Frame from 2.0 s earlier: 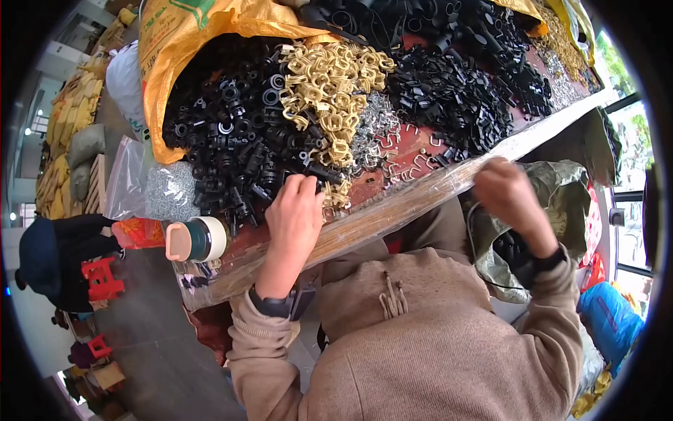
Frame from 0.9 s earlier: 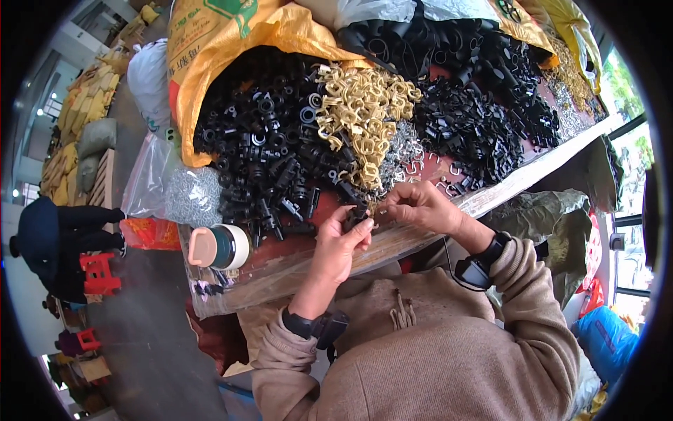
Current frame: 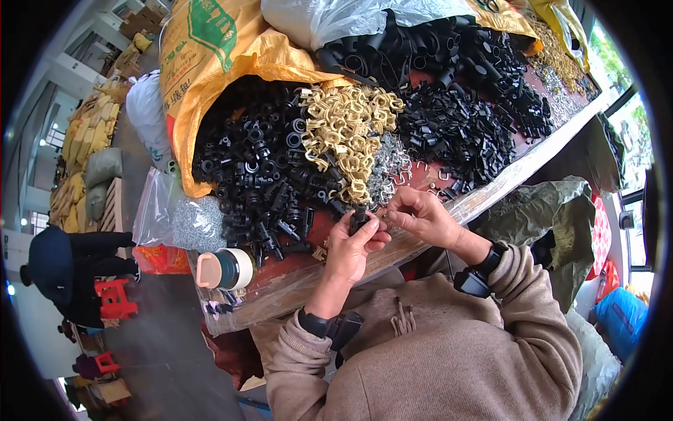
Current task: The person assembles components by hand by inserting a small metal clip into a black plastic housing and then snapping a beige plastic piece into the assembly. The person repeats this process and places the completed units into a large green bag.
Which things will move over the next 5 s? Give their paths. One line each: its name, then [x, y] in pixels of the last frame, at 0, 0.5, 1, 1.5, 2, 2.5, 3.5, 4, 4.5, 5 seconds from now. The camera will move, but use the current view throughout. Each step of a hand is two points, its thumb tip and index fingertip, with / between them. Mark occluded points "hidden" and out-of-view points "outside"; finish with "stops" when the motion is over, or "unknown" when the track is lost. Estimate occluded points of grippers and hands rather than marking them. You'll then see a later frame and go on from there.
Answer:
black plastic housing: [359, 220] [380, 224] [391, 237] [387, 240] [354, 240] [366, 229] [373, 232] [385, 235] [387, 241] [336, 242]
small metal clip: hidden hidden hidden hidden hidden [398, 189] [390, 241] [388, 243] hidden hidden
left hand: [374, 217]/[371, 214] [372, 226]/[382, 213] [381, 242]/[395, 231] [378, 251]/[389, 241] [343, 245]/[353, 238] [356, 238]/[365, 230] [362, 238]/[372, 229] [375, 246]/[382, 232] [381, 258]/[386, 244] [329, 253]/[333, 247]
right hand: [390, 214]/[395, 217] [406, 219]/[408, 215] [400, 249]/[402, 244] [397, 254]/[398, 247] [408, 188]/[408, 178] [404, 184]/[404, 185] [397, 238]/[398, 234] [396, 245]/[400, 243] [393, 260]/[398, 251] [365, 234]/[368, 227]

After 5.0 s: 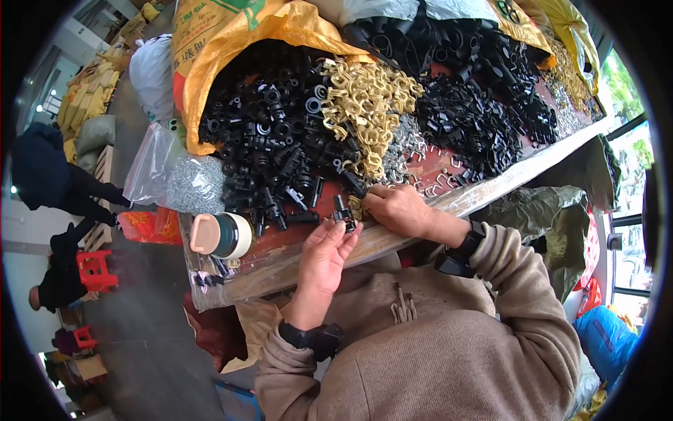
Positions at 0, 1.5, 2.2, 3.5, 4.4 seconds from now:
black plastic housing: [344, 215] [387, 217] [385, 207] [405, 203] [409, 212]
beige plastic piece: [357, 206] [387, 217] [385, 212] [403, 209] [406, 213]
small flat black plastic piece: hidden hidden [457, 178] [410, 199] [414, 207]
left hand: [336, 226]/[341, 220] [379, 225]/[385, 219] [380, 213]/[383, 207] [397, 215]/[401, 204] [400, 210]/[409, 206]
right hand: [373, 210]/[377, 203] [390, 212]/[388, 199] [462, 180]/[463, 170] [415, 221]/[398, 190] [423, 212]/[423, 195]

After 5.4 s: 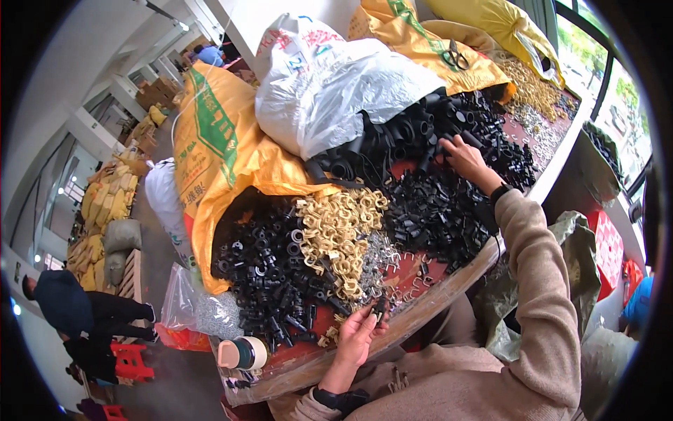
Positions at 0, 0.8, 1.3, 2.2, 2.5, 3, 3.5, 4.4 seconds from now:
black plastic housing: [380, 308] [379, 320] [381, 322] [388, 339] hidden hidden hidden hidden
black plastic tube shell: [446, 147] [400, 307] [401, 315] [404, 339] [417, 335] [462, 313] hidden hidden
left hand: [372, 316]/[377, 306] [382, 325]/[382, 311] [384, 326]/[383, 312] [392, 342]/[381, 313] [377, 337]/[372, 312] [333, 329]/[326, 310] [319, 318]/[309, 303] [314, 320]/[315, 309]
right hand: [450, 160]/[449, 142] [408, 308]/[405, 301] [406, 321]/[404, 313] [420, 362]/[376, 334] [441, 343]/[395, 321] [485, 320]/[445, 296] [554, 283]/[563, 265] [408, 284]/[394, 278]

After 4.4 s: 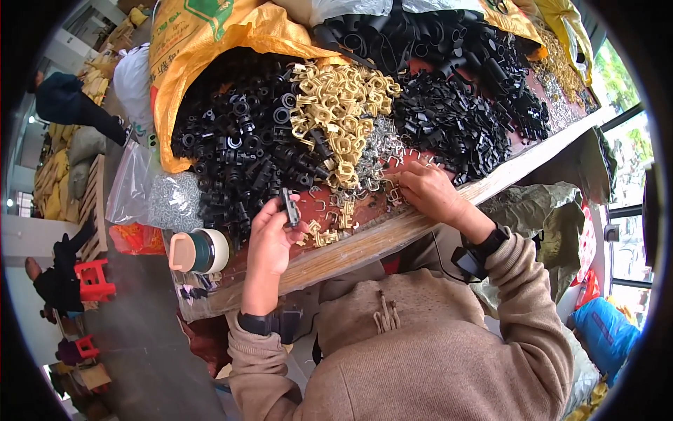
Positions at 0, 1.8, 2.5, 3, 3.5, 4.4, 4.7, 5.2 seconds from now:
black plastic housing: [289, 208] [352, 229] [348, 224] [359, 213] [356, 213] [372, 224] [364, 232] [325, 217]
small metal clip: hidden hidden [389, 172] [370, 211] [371, 209] hidden hidden hidden
left hand: [293, 212]/[295, 198] [346, 237]/[356, 231] [336, 229]/[346, 223] [348, 220]/[357, 211] [348, 222]/[353, 210] [362, 241]/[372, 230] [356, 248]/[364, 236] [323, 228]/[327, 218]
right hand: [406, 188]/[393, 177] [397, 204]/[397, 193] [394, 173]/[397, 178] [374, 212]/[378, 218] [378, 213]/[382, 216] [387, 243]/[385, 237] [373, 248]/[376, 236] [349, 181]/[359, 170]

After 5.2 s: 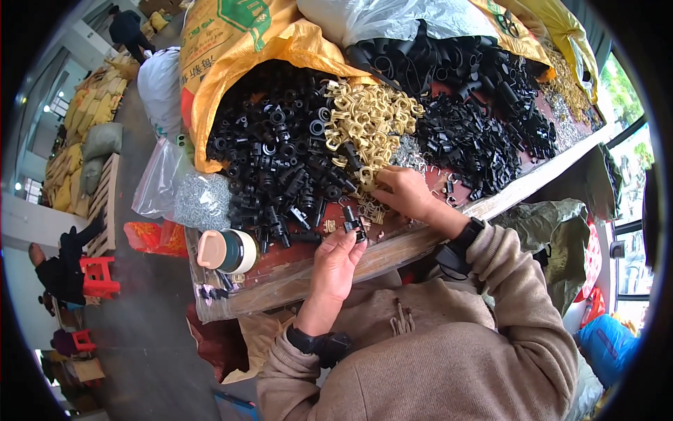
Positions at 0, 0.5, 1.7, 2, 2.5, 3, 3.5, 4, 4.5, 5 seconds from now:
black plastic housing: [353, 224] [384, 226] [397, 238] [397, 239] [397, 238] [396, 233] [398, 226] [405, 237] [392, 228] [389, 224]
beige plastic piece: hidden [398, 221] [400, 236] [400, 237] [397, 238] [395, 239] [399, 233] [394, 233] [390, 234] [386, 233]
small flat black plastic piece: hidden hidden hidden hidden hidden [442, 175] [416, 219] [408, 237] hidden hidden
left hand: [351, 233]/[355, 225] [375, 237]/[380, 232] [386, 243]/[389, 239] [385, 242]/[391, 239] [386, 241]/[394, 241] [388, 239]/[396, 235] [391, 235]/[397, 229] [399, 245]/[404, 238] [387, 236]/[391, 230] [384, 235]/[387, 228]
right hand: [375, 193]/[384, 183] [405, 211]/[401, 221] [412, 226]/[411, 233] [412, 228]/[411, 234] [405, 234]/[410, 237] [444, 189]/[450, 181] [424, 224]/[413, 206] [408, 257]/[410, 234] [455, 138]/[460, 129] [475, 116]/[478, 104]

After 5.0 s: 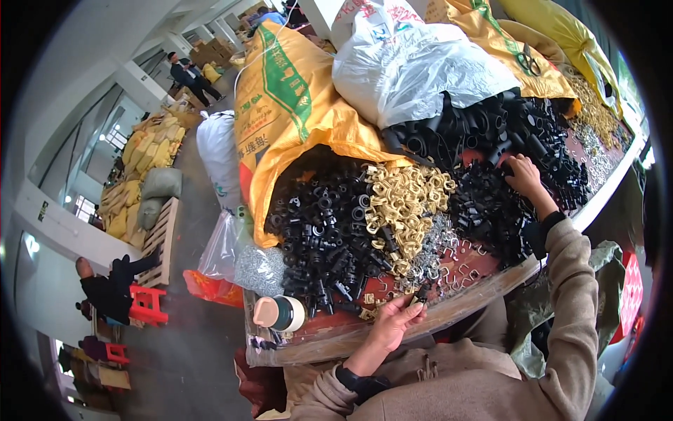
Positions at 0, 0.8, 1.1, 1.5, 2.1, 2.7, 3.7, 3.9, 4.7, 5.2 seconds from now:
black plastic housing: [422, 296] [417, 301] [417, 305] [416, 309] [422, 319] hidden hidden hidden hidden hidden
black plastic tube shell: [507, 167] [480, 229] [446, 297] [440, 306] [441, 318] [440, 322] [451, 317] [453, 317] hidden hidden
left hand: [416, 306]/[421, 299] [412, 307]/[415, 292] [419, 309]/[421, 294] [418, 313]/[419, 300] [425, 318]/[428, 306] [431, 319]/[427, 294] [443, 326]/[431, 291] [442, 327]/[425, 291] [365, 295]/[356, 281] [362, 288]/[357, 275]
right hand: [509, 176]/[511, 163] [481, 236]/[475, 219] [454, 307]/[445, 287] [448, 326]/[435, 294] [446, 332]/[436, 303] [452, 352]/[417, 305] [470, 329]/[433, 300] [473, 321]/[437, 300] [582, 284]/[587, 276] [460, 279]/[458, 275]

